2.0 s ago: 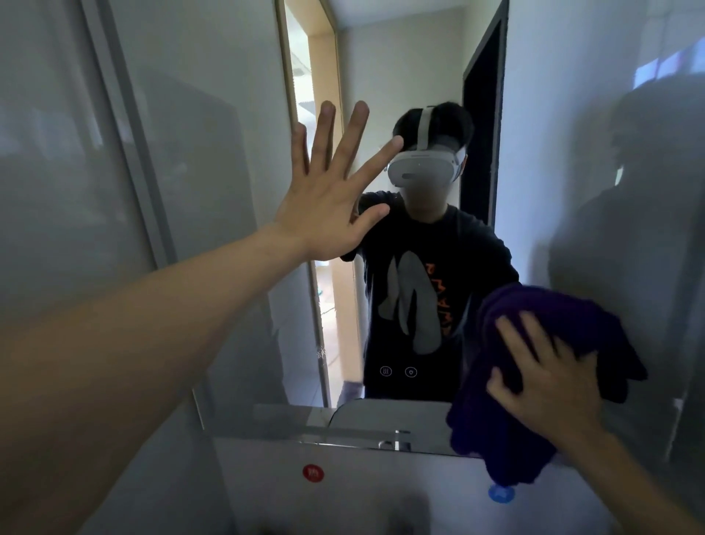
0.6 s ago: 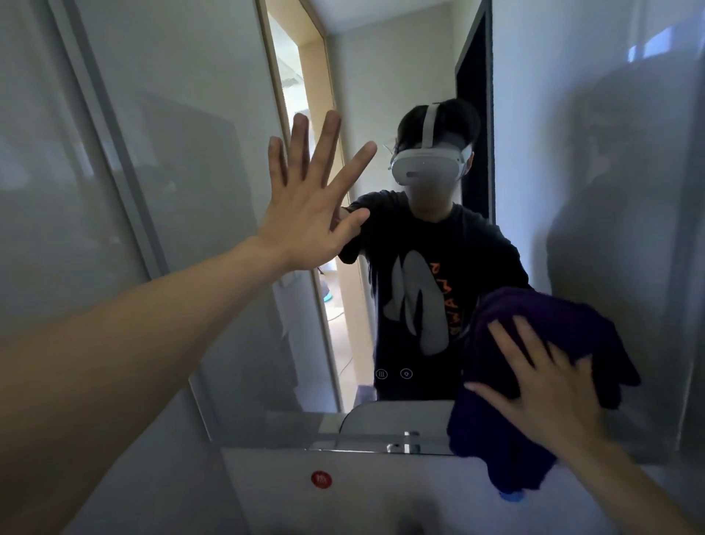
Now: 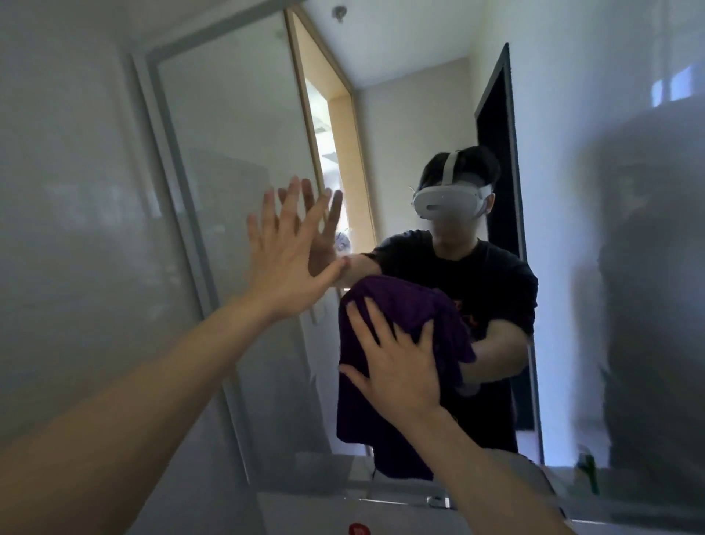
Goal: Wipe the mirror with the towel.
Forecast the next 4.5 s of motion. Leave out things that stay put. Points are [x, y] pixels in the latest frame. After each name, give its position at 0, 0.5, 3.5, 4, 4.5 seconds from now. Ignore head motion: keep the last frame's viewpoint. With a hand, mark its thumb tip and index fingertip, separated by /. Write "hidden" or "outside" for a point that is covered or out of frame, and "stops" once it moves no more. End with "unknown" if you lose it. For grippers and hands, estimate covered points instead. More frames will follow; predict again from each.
purple towel: [397, 364] [368, 431] [331, 410] [411, 405] [521, 397]
left hand: [348, 258]/[325, 189] [291, 308]/[262, 230] [289, 311]/[260, 232] [289, 313]/[259, 230] [288, 317]/[259, 232]
right hand: [343, 364]/[359, 300] [340, 488]/[322, 426] [296, 403]/[296, 358] unknown

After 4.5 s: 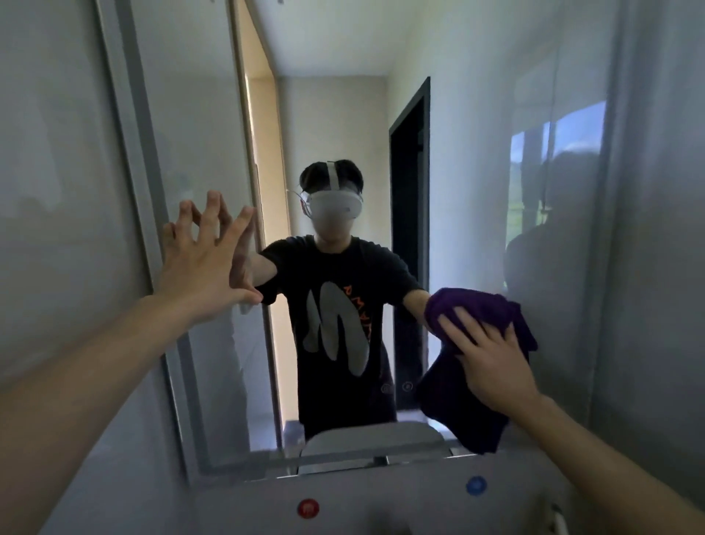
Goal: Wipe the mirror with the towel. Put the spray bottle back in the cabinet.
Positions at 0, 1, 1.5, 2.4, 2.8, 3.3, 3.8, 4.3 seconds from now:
purple towel: [474, 359] [465, 324] [456, 432] outside outside outside outside outside
left hand: [265, 295]/[241, 204] [269, 301]/[240, 200] [306, 336]/[300, 249] outside outside outside outside outside
right hand: [454, 365]/[431, 321] [449, 304]/[444, 257] [460, 414]/[442, 374] outside outside outside outside outside

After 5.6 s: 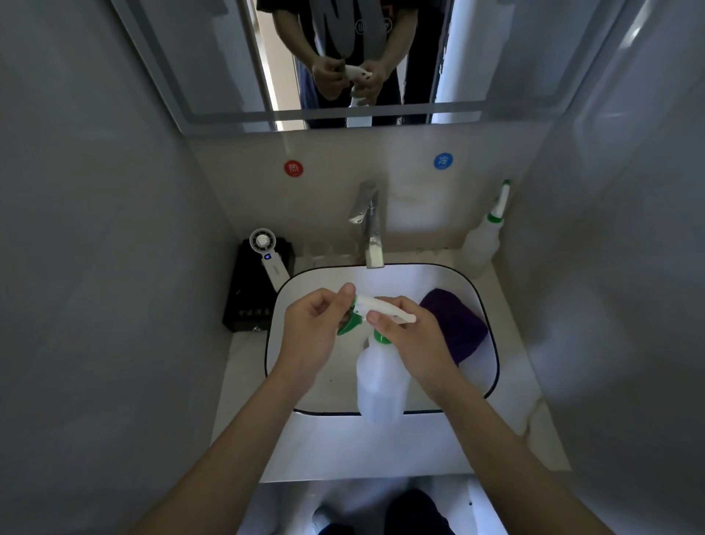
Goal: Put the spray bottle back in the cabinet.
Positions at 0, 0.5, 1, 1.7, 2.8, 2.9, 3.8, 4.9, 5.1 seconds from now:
white spray bottle with green trigger: [382, 370] [381, 378] [379, 378] [377, 380] [378, 384] [378, 382] outside outside outside
left hand: [350, 284]/[352, 313] [353, 275]/[348, 315] [353, 293]/[354, 317] [356, 292]/[355, 316] [350, 293]/[358, 301] [350, 294]/[358, 300] [514, 509]/[523, 520] outside outside
right hand: [369, 313]/[371, 314] [370, 309]/[369, 317] [373, 307]/[368, 320] [374, 306]/[366, 317] [376, 304]/[363, 321] [375, 305]/[363, 316] [533, 522]/outside outside outside

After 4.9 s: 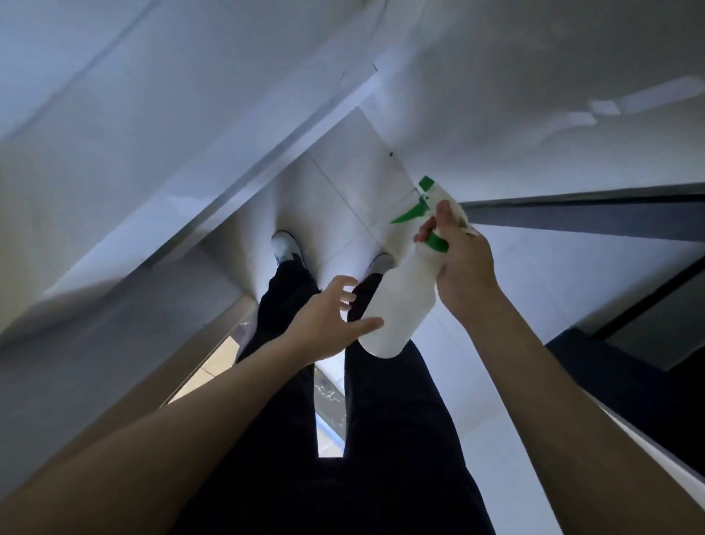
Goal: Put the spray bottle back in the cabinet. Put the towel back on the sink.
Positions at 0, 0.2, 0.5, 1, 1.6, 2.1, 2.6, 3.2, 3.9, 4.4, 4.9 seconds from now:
white spray bottle with green trigger: [405, 289] [397, 257] [374, 215] [349, 176] [325, 114] hidden hidden hidden hidden hidden hidden
left hand: [384, 325]/[358, 285] [389, 322]/[365, 252] [363, 261]/[350, 224] [341, 219]/[341, 191] [316, 178]/[309, 128] [294, 163]/[277, 130] [333, 195]/[329, 170] [327, 156]/[343, 121] outside unknown
right hand: [437, 205]/[426, 228] [446, 180]/[435, 187] [391, 175]/[393, 178] [333, 203]/[346, 184] [317, 141]/[343, 102] [288, 118]/[302, 90] [368, 187]/[379, 173] [391, 128]/[393, 96] outside outside unknown

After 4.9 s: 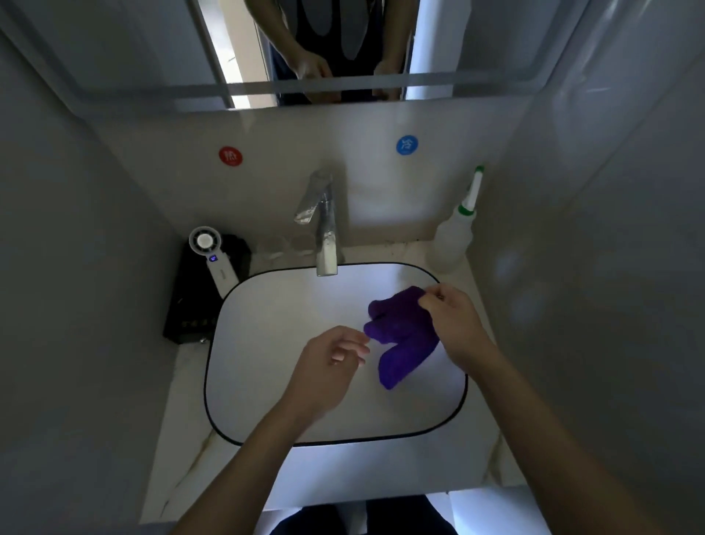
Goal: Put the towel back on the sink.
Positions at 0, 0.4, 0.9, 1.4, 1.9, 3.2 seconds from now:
purple towel: [402, 331] [374, 325] [396, 319] [369, 317] [324, 339] [115, 349]
left hand: [340, 358]/[366, 347] [343, 366]/[342, 351] [327, 330]/[351, 317] [329, 320]/[333, 286] [292, 323]/[291, 294] [49, 395]/[47, 370]
right hand: [422, 300]/[414, 300] [398, 283]/[379, 271] [443, 263]/[441, 266] [403, 293]/[390, 288] [361, 342]/[376, 289] [146, 365]/[122, 326]

